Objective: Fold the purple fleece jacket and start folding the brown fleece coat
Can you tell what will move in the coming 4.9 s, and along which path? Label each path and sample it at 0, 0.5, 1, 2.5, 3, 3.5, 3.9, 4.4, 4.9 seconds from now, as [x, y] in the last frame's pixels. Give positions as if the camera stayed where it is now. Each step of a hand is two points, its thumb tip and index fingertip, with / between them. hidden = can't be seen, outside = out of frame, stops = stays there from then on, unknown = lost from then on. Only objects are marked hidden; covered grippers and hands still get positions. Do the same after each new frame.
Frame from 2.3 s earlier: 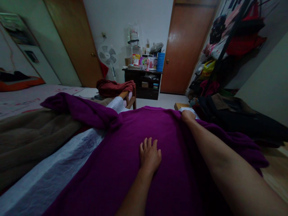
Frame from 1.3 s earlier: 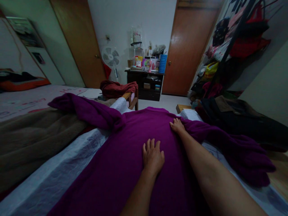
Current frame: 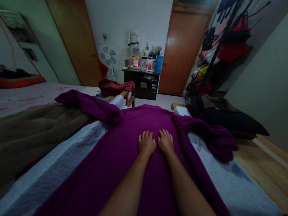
left hand: [154, 140]/[153, 133] [153, 139]/[153, 133] [153, 139]/[153, 132] [139, 116]/[134, 112] [151, 117]/[149, 112] [149, 115]/[145, 110] [142, 122]/[138, 116] [134, 122]/[132, 119] [131, 124]/[128, 123]

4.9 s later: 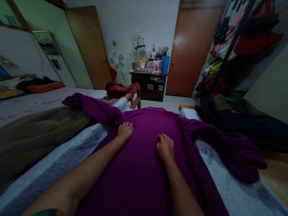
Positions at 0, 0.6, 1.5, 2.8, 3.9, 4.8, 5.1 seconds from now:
left hand: [133, 127]/[131, 126] [132, 133]/[129, 126] [129, 152]/[126, 142] [133, 156]/[137, 150] [139, 189]/[141, 170] [121, 173]/[121, 159] [123, 208]/[130, 189]
right hand: [160, 143]/[158, 137] [159, 142]/[158, 137] [164, 142]/[170, 136] [161, 171]/[167, 158] [166, 177]/[169, 163] [148, 203]/[148, 183] [149, 201]/[148, 182]

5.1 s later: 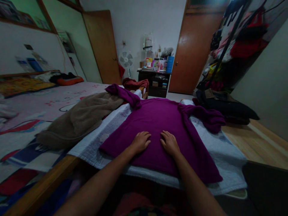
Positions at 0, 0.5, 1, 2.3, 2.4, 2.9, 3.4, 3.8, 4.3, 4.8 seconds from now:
left hand: [149, 140]/[151, 135] [145, 148]/[146, 147] [147, 142]/[146, 142] [143, 144]/[144, 144] [144, 145]/[145, 142] [149, 143]/[147, 135] [149, 142]/[149, 133] [142, 139]/[145, 132] [144, 137]/[144, 133] [143, 144]/[146, 143]
right hand: [161, 140]/[160, 134] [161, 140]/[160, 134] [150, 156]/[150, 144] [156, 144]/[155, 145] [157, 144]/[154, 142] [166, 141]/[168, 134] [166, 137]/[169, 130] [168, 137]/[171, 131] [168, 139]/[170, 132] [151, 153]/[150, 153]

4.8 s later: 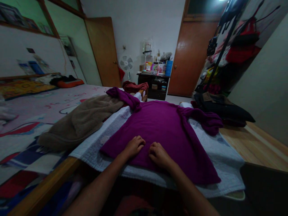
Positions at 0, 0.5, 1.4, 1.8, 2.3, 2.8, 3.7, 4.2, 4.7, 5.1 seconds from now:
left hand: [143, 146]/[145, 145] [143, 165]/[145, 157] [134, 154]/[140, 151] [135, 156]/[142, 151] [134, 159]/[141, 151] [140, 165]/[143, 147] [157, 155]/[158, 143] [158, 158]/[157, 143] [157, 158]/[157, 143] [158, 139]/[156, 131]
right hand: [151, 155]/[150, 155] [148, 155]/[147, 156] [146, 163]/[142, 163] [144, 164]/[141, 162] [145, 168]/[141, 167] [158, 151]/[155, 147] [164, 144]/[164, 144] [160, 144]/[159, 137] [166, 132]/[169, 127] [162, 132]/[163, 127]

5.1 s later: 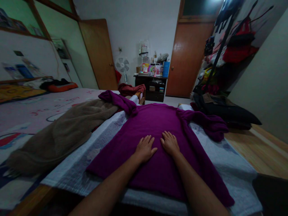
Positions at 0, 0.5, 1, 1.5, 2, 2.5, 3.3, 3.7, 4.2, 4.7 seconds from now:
left hand: [157, 149]/[154, 139] [143, 128]/[136, 124] [150, 126]/[145, 122] [155, 127]/[151, 122] [155, 127]/[151, 122] [154, 127]/[151, 122] [155, 125]/[152, 121] [149, 116]/[146, 114] [152, 115]/[150, 112] [151, 111]/[148, 109]
right hand: [161, 139]/[162, 133] [161, 139]/[162, 133] [161, 139]/[163, 133] [161, 139]/[163, 132] [173, 137]/[175, 132] [165, 126]/[170, 123] [161, 126]/[162, 122] stops

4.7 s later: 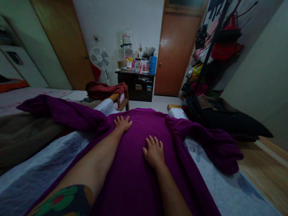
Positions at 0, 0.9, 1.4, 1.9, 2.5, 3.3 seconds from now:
left hand: [132, 121]/[128, 117] [144, 162]/[140, 148] [136, 154]/[134, 144] [139, 153]/[140, 144] unknown
right hand: [144, 148]/[146, 139] [155, 144]/[157, 137] [146, 146]/[150, 137] [145, 145]/[149, 136] [153, 132]/[158, 126] [187, 137]/[184, 132]

